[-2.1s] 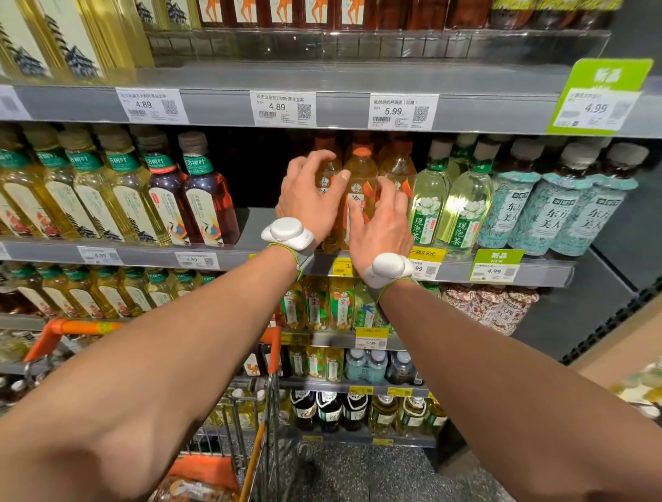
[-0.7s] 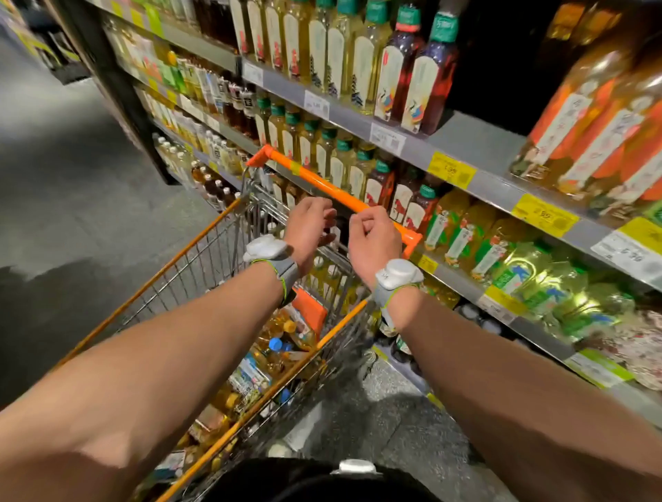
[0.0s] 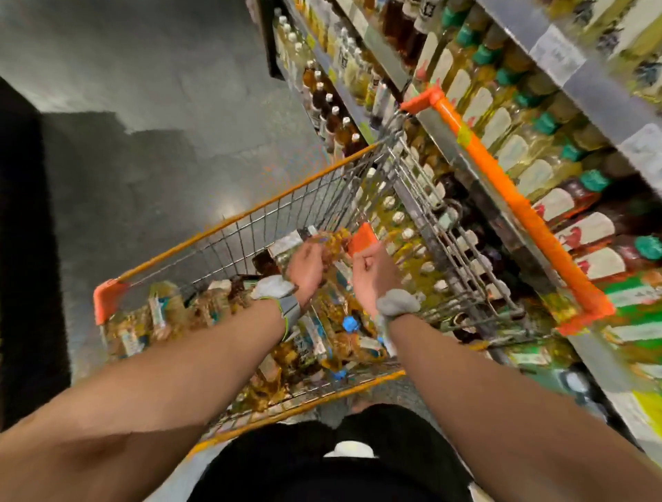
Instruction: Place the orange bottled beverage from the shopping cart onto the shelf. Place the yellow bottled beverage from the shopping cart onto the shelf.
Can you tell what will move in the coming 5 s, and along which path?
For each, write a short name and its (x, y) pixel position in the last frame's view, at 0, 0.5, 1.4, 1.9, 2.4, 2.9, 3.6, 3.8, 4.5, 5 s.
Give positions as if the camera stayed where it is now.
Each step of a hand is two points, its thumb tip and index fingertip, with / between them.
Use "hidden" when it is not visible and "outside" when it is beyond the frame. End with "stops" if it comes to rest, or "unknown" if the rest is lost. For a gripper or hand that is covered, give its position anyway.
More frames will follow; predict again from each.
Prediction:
yellow tea bottle with blue cap: (337, 302) (337, 302) (331, 304) (327, 247) (424, 206) outside outside outside outside outside
yellow tea bottle with yellow cap: hidden (345, 275) (351, 290) (358, 251) (460, 232) outside outside outside outside outside
left hand: (320, 248)/(329, 254) (314, 270)/(309, 272) (328, 274)/(310, 280) (344, 223)/(334, 228) (468, 193)/(461, 178) outside outside outside outside outside
right hand: (357, 250)/(359, 261) (335, 271)/(344, 266) (334, 273)/(344, 267) (347, 224)/(361, 219) (467, 198)/(488, 191) outside outside outside outside outside

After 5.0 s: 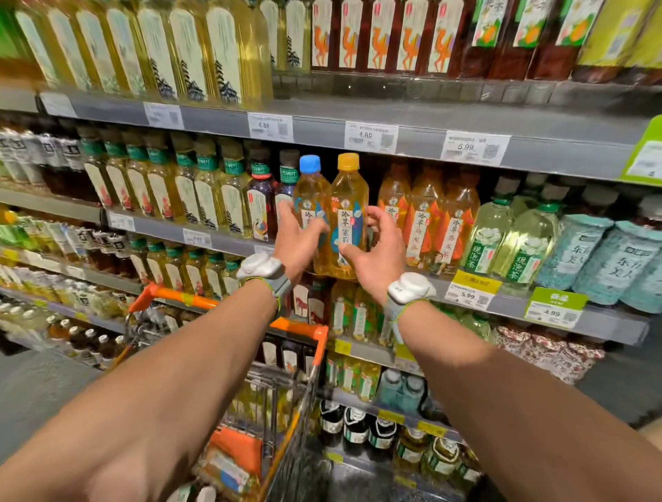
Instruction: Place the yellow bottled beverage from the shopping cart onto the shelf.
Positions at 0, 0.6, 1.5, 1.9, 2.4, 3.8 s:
yellow tea bottle with blue cap: (313, 213) (322, 207) (332, 202) stops
yellow tea bottle with yellow cap: (348, 216) (356, 210) (361, 207) stops
left hand: (323, 225)/(306, 212) (338, 220)/(320, 200) (342, 210)/(325, 201) (328, 214)/(315, 202) (309, 296)/(307, 296) outside
right hand: (340, 245)/(365, 211) (355, 229)/(376, 203) (368, 212)/(369, 225) (371, 226)/(370, 235) (354, 297)/(359, 305) (140, 478)/(156, 464)

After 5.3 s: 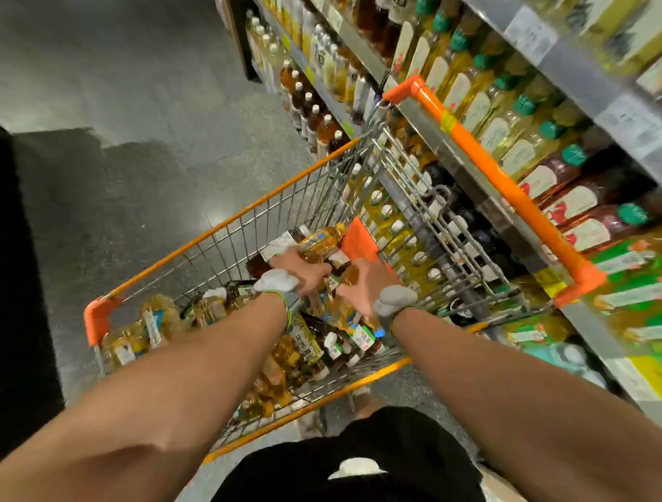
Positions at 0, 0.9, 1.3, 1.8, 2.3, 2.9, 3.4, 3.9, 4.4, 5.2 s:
yellow tea bottle with blue cap: (319, 300) (457, 232) outside outside outside outside outside outside outside outside
yellow tea bottle with yellow cap: (346, 297) (507, 257) outside outside outside outside outside outside outside outside
left hand: (334, 264)/(299, 258) (457, 180)/(453, 194) outside outside outside outside outside outside outside outside
right hand: (336, 287)/(351, 276) (503, 208)/(512, 215) outside outside outside outside outside outside outside outside

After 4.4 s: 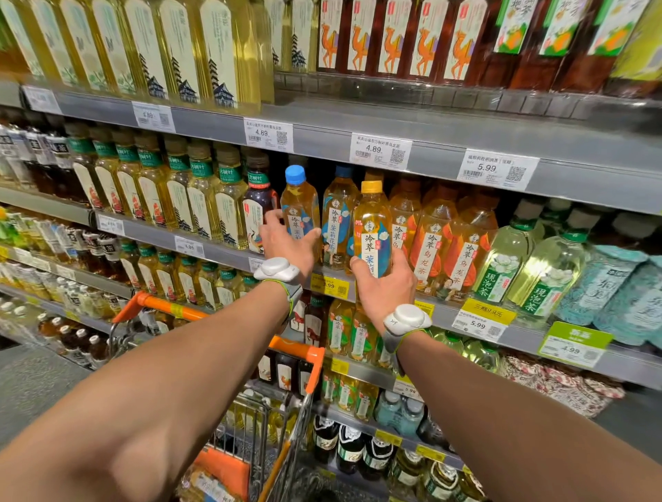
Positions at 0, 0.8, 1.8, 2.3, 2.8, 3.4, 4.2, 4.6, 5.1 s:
yellow tea bottle with yellow cap: (372, 235) (370, 239) (362, 231) (364, 228) (364, 238) (372, 224) (378, 204) (381, 197) (376, 208)
left hand: (317, 229)/(287, 219) (328, 191)/(313, 177) (348, 193)/(319, 191) (346, 196)/(322, 193) (348, 196)/(323, 193) (350, 193)/(324, 192) (299, 215)/(287, 189) (312, 225)/(296, 207) (314, 223)/(297, 206)
right hand: (354, 257)/(371, 255) (351, 260)/(367, 258) (333, 249)/(366, 237) (335, 243)/(368, 228) (336, 248)/(378, 228) (349, 237)/(381, 234) (325, 192)/(344, 191) (329, 183)/(341, 203) (330, 178)/(345, 206)

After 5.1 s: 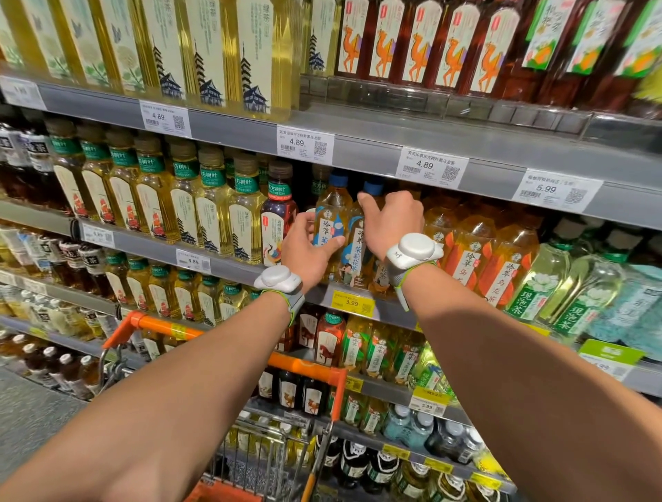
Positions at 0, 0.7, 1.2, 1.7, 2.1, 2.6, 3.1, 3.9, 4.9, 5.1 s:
yellow tea bottle with yellow cap: (403, 223) (395, 240) stops
yellow tea bottle with yellow cap: hidden hidden hidden hidden hidden outside outside outside (206, 407) (290, 383)
yellow tea bottle with blue cap: hidden hidden hidden outside outside outside outside outside (263, 455) (340, 434)
left hand: (341, 238)/(321, 219) (320, 248)/(310, 238) (310, 337)/(307, 344) outside/(126, 501) outside outside outside outside (211, 437)/(186, 432) (297, 408)/(270, 403)
right hand: (364, 191)/(383, 222) (364, 248)/(374, 251) (344, 337)/(351, 347) (162, 480)/(182, 484) outside outside outside outside (244, 447)/(258, 429) (327, 419)/(339, 397)

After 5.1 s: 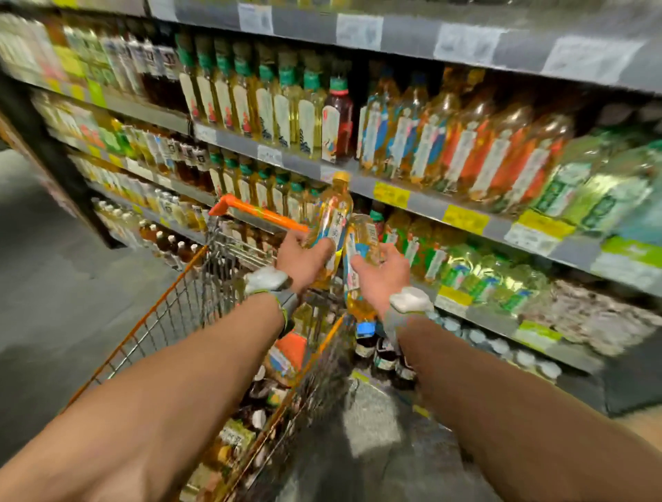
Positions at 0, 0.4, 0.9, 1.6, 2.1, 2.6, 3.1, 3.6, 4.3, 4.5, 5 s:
yellow tea bottle with yellow cap: (329, 228) (407, 224) (444, 210) (387, 192) (376, 170) (375, 159) (358, 125) (369, 120) (374, 116) (376, 121) (381, 120)
yellow tea bottle with blue cap: (361, 271) (432, 272) (465, 266) (464, 169) (422, 182) (416, 169) (418, 144) (408, 133) (405, 126) (406, 129) (404, 123)
left hand: (331, 240)/(313, 241) (405, 232)/(393, 242) (452, 207)/(434, 216) (380, 161)/(389, 191) (381, 171)/(393, 186) (394, 159)/(378, 161) (371, 129)/(359, 129) (379, 128)/(369, 117) (383, 127)/(375, 112) (384, 132)/(372, 113) (389, 124)/(372, 116)
right hand: (351, 254)/(365, 250) (434, 256)/(443, 260) (476, 225)/(483, 231) (481, 165)/(518, 172) (424, 214)/(435, 197) (395, 188)/(424, 186) (395, 159)/(415, 160) (382, 146)/(407, 145) (382, 142)/(415, 135) (382, 144)/(419, 135) (402, 124)/(420, 131)

